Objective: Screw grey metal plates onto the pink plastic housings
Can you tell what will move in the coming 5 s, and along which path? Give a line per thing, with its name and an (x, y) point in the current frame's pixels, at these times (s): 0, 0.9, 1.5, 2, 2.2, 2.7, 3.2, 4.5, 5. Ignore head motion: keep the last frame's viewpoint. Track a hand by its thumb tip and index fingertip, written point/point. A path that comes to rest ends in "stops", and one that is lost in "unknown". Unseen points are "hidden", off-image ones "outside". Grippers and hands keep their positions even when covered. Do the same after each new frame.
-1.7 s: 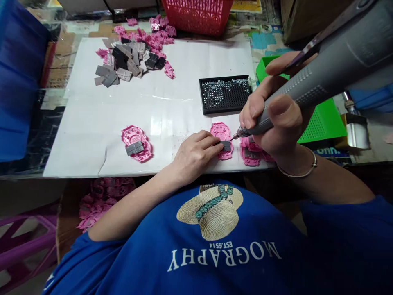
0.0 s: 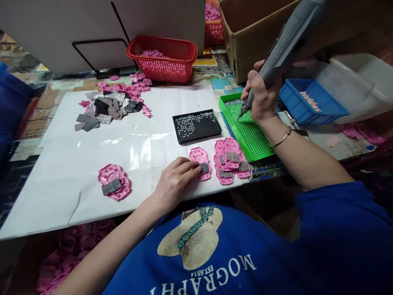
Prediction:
grey electric screwdriver: (284, 49) (283, 64) (237, 130) (233, 132) (234, 128) (236, 121) (228, 138) hidden (233, 120)
right hand: (251, 71)/(259, 67) (241, 79)/(228, 69) (202, 158)/(207, 134) (202, 157)/(203, 132) unknown

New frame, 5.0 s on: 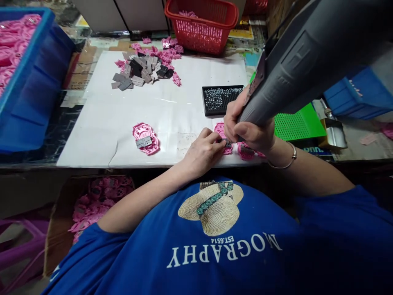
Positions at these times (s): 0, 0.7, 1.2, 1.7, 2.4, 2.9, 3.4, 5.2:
grey electric screwdriver: (295, 70) (349, 59) (370, 6) (349, 14) (319, 46) (283, 83) (285, 81) (288, 88)
left hand: (226, 148)/(226, 147) (221, 149)/(226, 134) (220, 145)/(227, 135) (221, 145)/(227, 134) (224, 150)/(227, 123) (224, 149)/(225, 117) (225, 150)/(225, 123) (224, 150)/(225, 123)
right hand: (232, 130)/(234, 116) (312, 65)/(306, 51) (324, 25)/(326, 27) (303, 37)/(314, 39) unknown

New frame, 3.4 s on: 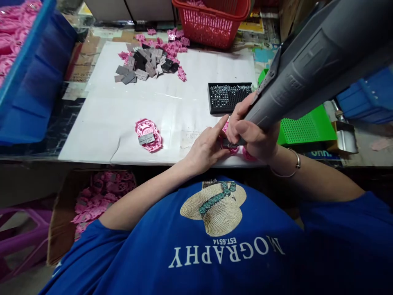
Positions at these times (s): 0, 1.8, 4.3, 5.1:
grey electric screwdriver: (307, 78) (311, 86) (287, 100) (287, 98)
left hand: (230, 149)/(231, 122) (229, 150)/(231, 122) (226, 149)/(231, 133) (226, 147)/(232, 131)
right hand: (233, 127)/(237, 114) (251, 120)/(250, 94) (254, 109)/(263, 83) (245, 121)/(249, 93)

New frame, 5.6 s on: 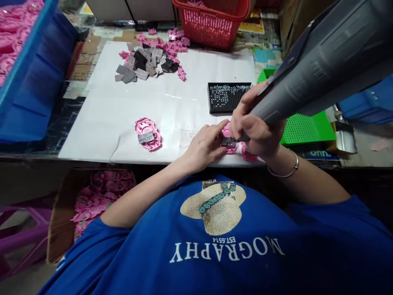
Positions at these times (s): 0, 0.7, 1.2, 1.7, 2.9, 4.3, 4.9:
grey electric screwdriver: (307, 75) outside outside (387, 4) (384, 7) (291, 62) (281, 63)
pink housing with grey plate: (228, 139) (229, 136) (236, 133) (235, 134) (234, 133) (231, 134) (230, 135)
left hand: (225, 147)/(230, 130) (230, 151)/(229, 140) (232, 150)/(232, 142) (231, 150)/(232, 143) (229, 150)/(231, 144) (230, 151)/(229, 146) (230, 150)/(229, 147)
right hand: (236, 123)/(242, 100) (358, 14)/(372, 2) (343, 20)/(347, 26) (332, 27)/(332, 36) (332, 27)/(343, 31) (245, 82)/(253, 67) (230, 94)/(238, 88)

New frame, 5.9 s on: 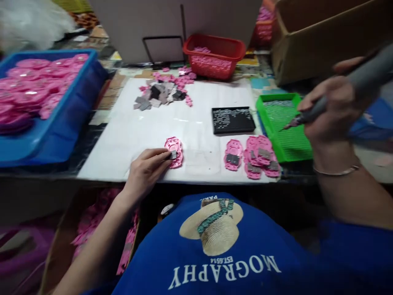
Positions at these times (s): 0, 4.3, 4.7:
grey electric screwdriver: (353, 85) (233, 114) (237, 113)
pink housing with grey plate: (174, 152) (207, 149) (206, 149)
left hand: (172, 161)/(175, 154) (210, 159)/(212, 158) (210, 158)/(212, 158)
right hand: (335, 75)/(349, 66) (252, 83)/(224, 105) (215, 111)/(223, 96)

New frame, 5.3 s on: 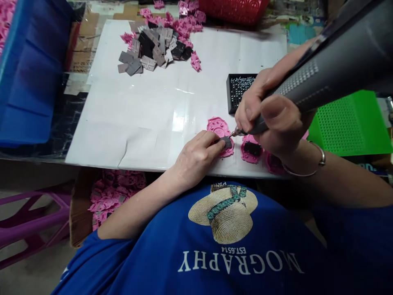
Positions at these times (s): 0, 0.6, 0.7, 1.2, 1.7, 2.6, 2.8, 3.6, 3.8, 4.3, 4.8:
grey electric screwdriver: (319, 78) hidden hidden outside outside hidden hidden hidden hidden hidden hidden
pink housing with grey plate: (220, 138) (226, 137) (230, 138) (231, 137) (230, 137) (231, 139) stops
left hand: (224, 149)/(224, 147) (225, 148)/(229, 145) (228, 149)/(231, 145) (227, 149)/(232, 144) (228, 149)/(233, 145) (228, 150)/(234, 141) (226, 148)/(235, 135) (223, 147)/(236, 127) (224, 147)/(235, 129) stops

